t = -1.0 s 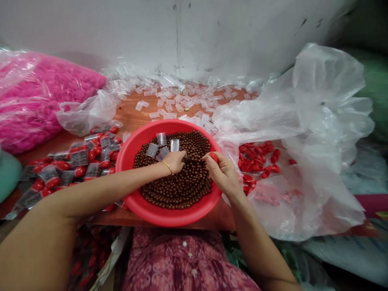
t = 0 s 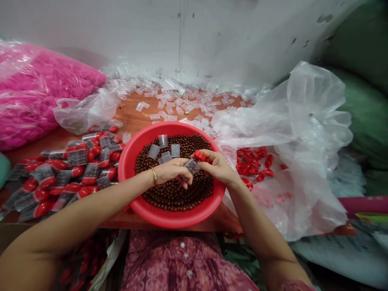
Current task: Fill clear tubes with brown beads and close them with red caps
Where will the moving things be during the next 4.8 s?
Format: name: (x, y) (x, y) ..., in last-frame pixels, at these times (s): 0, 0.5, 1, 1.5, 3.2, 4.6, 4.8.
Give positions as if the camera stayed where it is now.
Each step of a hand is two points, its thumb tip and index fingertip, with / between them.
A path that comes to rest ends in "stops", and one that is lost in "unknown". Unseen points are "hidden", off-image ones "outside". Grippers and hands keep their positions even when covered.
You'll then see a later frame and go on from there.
clear plastic tube: (192, 167) (192, 166) (188, 166) (187, 174) hidden hidden hidden
red cap: (199, 155) (199, 151) (192, 160) (194, 171) (84, 173) hidden hidden
clear plastic tube: (175, 150) (175, 150) (175, 150) (175, 150) (175, 150) (193, 156) (192, 157)
left hand: (193, 178)/(194, 172) (191, 177)/(193, 172) (192, 175)/(191, 171) (188, 183)/(187, 180) (88, 171)/(88, 167) (196, 164)/(193, 157) (199, 168)/(195, 159)
right hand: (195, 164)/(194, 159) (193, 155)/(192, 156) (195, 164)/(185, 156) (196, 178)/(186, 164) (242, 178)/(237, 177) (217, 162)/(211, 158) (219, 159)/(210, 157)

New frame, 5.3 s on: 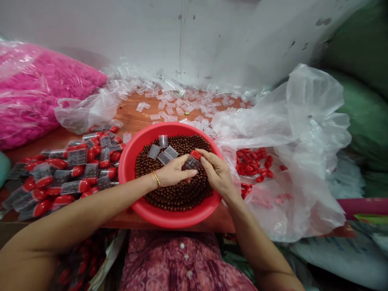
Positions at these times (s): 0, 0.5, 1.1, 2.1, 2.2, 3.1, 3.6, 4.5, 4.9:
clear plastic tube: (192, 162) (190, 166) (193, 180) hidden hidden hidden hidden hidden hidden
red cap: (196, 155) (195, 160) (200, 179) hidden hidden hidden hidden hidden hidden
clear plastic tube: (172, 153) (172, 153) (172, 153) (172, 153) (172, 153) (174, 155) (191, 154) (195, 157) (190, 161)
left hand: (203, 173)/(197, 166) (195, 173)/(192, 169) (194, 190)/(192, 185) unknown
right hand: (203, 159)/(194, 150) (201, 166)/(192, 155) (205, 149)/(188, 147) (242, 181)/(240, 182) (245, 176)/(244, 177) (211, 156)/(210, 166) (225, 152)/(216, 155) (223, 153)/(216, 156) (208, 159)/(210, 154)

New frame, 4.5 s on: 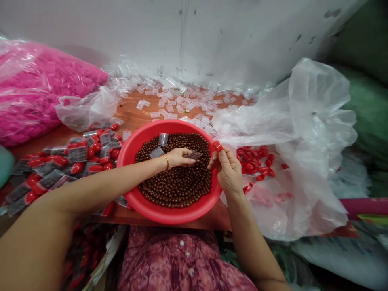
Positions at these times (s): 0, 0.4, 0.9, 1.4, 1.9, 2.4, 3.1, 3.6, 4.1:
clear plastic tube: (193, 155) (188, 158) (189, 161) (191, 159) (190, 157) (190, 159) (190, 159) (188, 160) (192, 170)
red cap: (217, 146) (207, 150) (201, 155) (200, 148) (199, 149) (200, 154) (192, 152) (190, 156) (197, 168)
left hand: (201, 164)/(198, 159) (201, 171)/(195, 166) (201, 174)/(197, 171) (197, 169)/(194, 165) (189, 168)/(194, 163) (188, 170)/(192, 166) (189, 168)/(188, 165) (187, 169)/(185, 167) (193, 179)/(189, 177)
right hand: (220, 150)/(214, 153) (205, 156)/(208, 151) (192, 160)/(196, 160) (202, 148)/(200, 156) (195, 158)/(193, 148) (190, 163)/(197, 161) (196, 159)/(188, 147) (190, 165)/(184, 149) (208, 138)/(185, 137)

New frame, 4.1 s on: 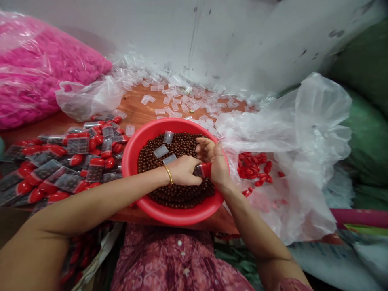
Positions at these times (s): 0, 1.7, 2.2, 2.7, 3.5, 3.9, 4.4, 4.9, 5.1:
clear plastic tube: (170, 160) (170, 160) (170, 160) (170, 160) (175, 166) (177, 168) (184, 159) (191, 149) (191, 148)
red cap: hidden hidden hidden hidden hidden (251, 170) (208, 138) (211, 136) (205, 138)
bunch of filled red-capped tubes: (45, 190) (56, 211) hidden hidden hidden hidden hidden hidden hidden
left hand: (200, 180)/(197, 177) (50, 183)/(47, 168) unknown
right hand: (222, 140)/(195, 137) (85, 232)/(76, 206) (68, 271)/(60, 262) (248, 196)/(237, 194) (242, 179)/(236, 173) (245, 171)/(248, 170) (210, 143)/(208, 143) (214, 137)/(209, 143) (208, 140)/(202, 137)

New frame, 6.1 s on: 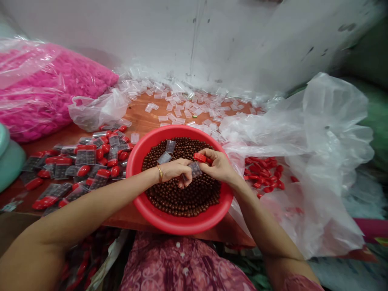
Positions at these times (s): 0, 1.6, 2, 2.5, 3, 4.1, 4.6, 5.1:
red cap: (199, 158) (200, 162) (201, 175) (201, 173) (97, 166) hidden hidden hidden
clear plastic tube: (164, 158) (164, 158) (164, 158) (164, 158) (164, 158) hidden (197, 152) (191, 162)
red cap: hidden hidden hidden hidden hidden hidden (269, 159) (199, 152)
left hand: (191, 178)/(194, 174) (195, 176)/(194, 173) (196, 184)/(193, 183) (196, 178)/(194, 175) (97, 168)/(92, 165) (180, 168)/(180, 168) (202, 160)/(201, 154) (201, 173)/(196, 165)
right hand: (200, 164)/(198, 161) (204, 159)/(193, 157) (206, 143)/(184, 139) (216, 139)/(185, 135) (245, 178)/(243, 178) (254, 183)/(252, 182) (265, 157)/(258, 160) (201, 155)/(193, 150)

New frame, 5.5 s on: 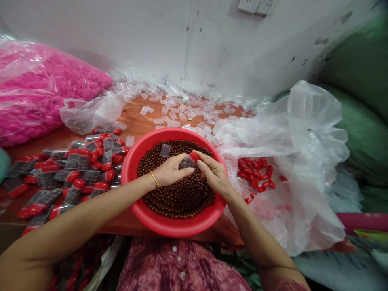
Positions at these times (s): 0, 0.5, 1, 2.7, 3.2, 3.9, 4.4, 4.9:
clear plastic tube: (187, 162) (185, 166) (187, 172) hidden hidden hidden hidden hidden
red cap: (194, 156) (192, 164) (193, 169) hidden hidden hidden hidden hidden
clear plastic tube: (166, 150) (166, 150) (166, 150) (171, 150) (179, 168) (191, 159) (190, 169) (192, 168)
red cap: hidden hidden hidden (264, 163) (245, 160) (228, 159) (198, 156) (201, 160)
left hand: (194, 170)/(193, 167) (189, 174)/(186, 173) (188, 178)/(185, 178) (172, 154)/(164, 153) (177, 172)/(172, 174) (193, 166)/(192, 159) (195, 176)/(196, 170) (195, 178)/(194, 175)
right hand: (198, 162)/(190, 150) (196, 171)/(186, 157) (194, 161)/(189, 173) (264, 163)/(259, 161) (242, 163)/(237, 160) (229, 163)/(223, 160) (203, 160)/(195, 153) (198, 168)/(195, 160)

